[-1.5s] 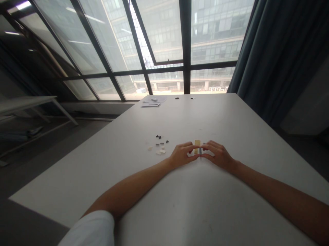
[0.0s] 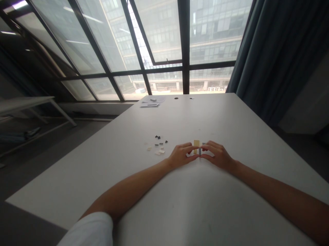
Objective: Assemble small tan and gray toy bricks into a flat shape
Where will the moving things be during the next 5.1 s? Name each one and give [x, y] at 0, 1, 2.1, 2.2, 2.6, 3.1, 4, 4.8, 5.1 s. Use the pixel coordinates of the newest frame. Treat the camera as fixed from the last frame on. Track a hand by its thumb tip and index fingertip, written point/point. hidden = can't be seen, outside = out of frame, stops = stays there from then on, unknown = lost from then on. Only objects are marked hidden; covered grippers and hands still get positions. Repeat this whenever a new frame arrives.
left hand: [198, 155]/[200, 148] [195, 150]/[199, 147] [192, 145]/[193, 150] [191, 145]/[193, 150] [191, 146]/[192, 151] [191, 146]/[191, 152] stops

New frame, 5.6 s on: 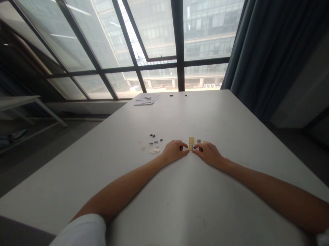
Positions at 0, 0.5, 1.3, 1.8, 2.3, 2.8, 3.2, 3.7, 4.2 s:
left hand: [188, 150]/[188, 149] [188, 150]/[188, 149] [188, 150]/[188, 149] [188, 150]/[188, 149] [188, 150]/[188, 149] [182, 141]/[180, 151] [184, 142]/[180, 152] [184, 143]/[181, 152] [180, 141]/[177, 146]
right hand: [194, 150]/[194, 149] [194, 150]/[194, 149] [194, 150]/[194, 150] [194, 150]/[194, 149] [194, 150]/[194, 149] [206, 136]/[203, 133] [216, 137]/[211, 132] [215, 138]/[211, 137] [216, 139]/[210, 137]

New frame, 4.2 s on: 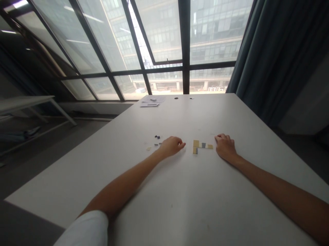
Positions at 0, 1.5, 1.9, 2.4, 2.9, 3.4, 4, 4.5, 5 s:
left hand: [184, 143]/[181, 148] [168, 143]/[170, 141] [192, 152]/[194, 150] [195, 155]/[198, 152] [196, 155]/[197, 153] [196, 155]/[196, 151] stops
right hand: [220, 143]/[215, 140] [218, 139]/[215, 135] [199, 152]/[195, 149] [196, 155]/[196, 154] [198, 153]/[197, 151] [198, 154]/[196, 153] stops

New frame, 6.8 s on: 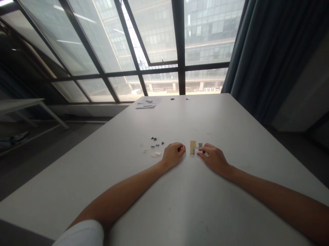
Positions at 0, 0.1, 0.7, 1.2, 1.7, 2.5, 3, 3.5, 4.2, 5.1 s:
left hand: [184, 147]/[183, 153] [185, 148]/[183, 154] [185, 148]/[182, 155] [185, 148]/[183, 154] [185, 148]/[183, 154] [185, 148]/[183, 154] [185, 148]/[183, 154] [185, 149]/[185, 153] [186, 150]/[186, 152] [177, 141]/[176, 141]
right hand: [199, 152]/[198, 152] [199, 153]/[198, 153] [198, 155]/[198, 156] [198, 154]/[197, 155] [198, 154]/[196, 155] [198, 153]/[196, 154] [202, 145]/[203, 151] [217, 137]/[213, 132] [217, 140]/[213, 137] [217, 140]/[212, 138]

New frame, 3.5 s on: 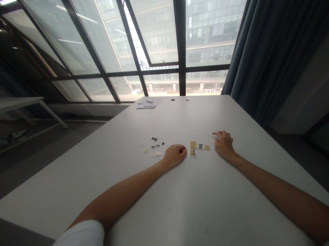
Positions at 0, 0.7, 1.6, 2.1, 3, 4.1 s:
long white toy brick: [158, 154] [158, 154] [158, 154] [159, 156] [162, 150] [181, 152]
left hand: [185, 150]/[185, 154] [186, 150]/[186, 152] [177, 141]/[176, 141] [159, 156]/[153, 152] [156, 155]/[160, 151] [180, 156]/[182, 149]

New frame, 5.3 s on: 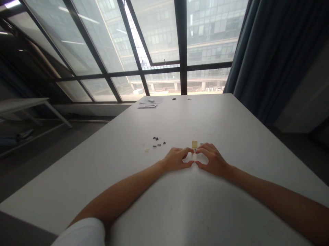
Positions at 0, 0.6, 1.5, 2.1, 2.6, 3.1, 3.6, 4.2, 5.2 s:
right hand: [198, 160]/[196, 155] [197, 162]/[196, 156] [197, 161]/[196, 156] [197, 161]/[196, 156] [197, 161]/[196, 156] [197, 161]/[197, 156] [197, 161]/[197, 156] [198, 162]/[197, 158] [197, 164]/[197, 163]

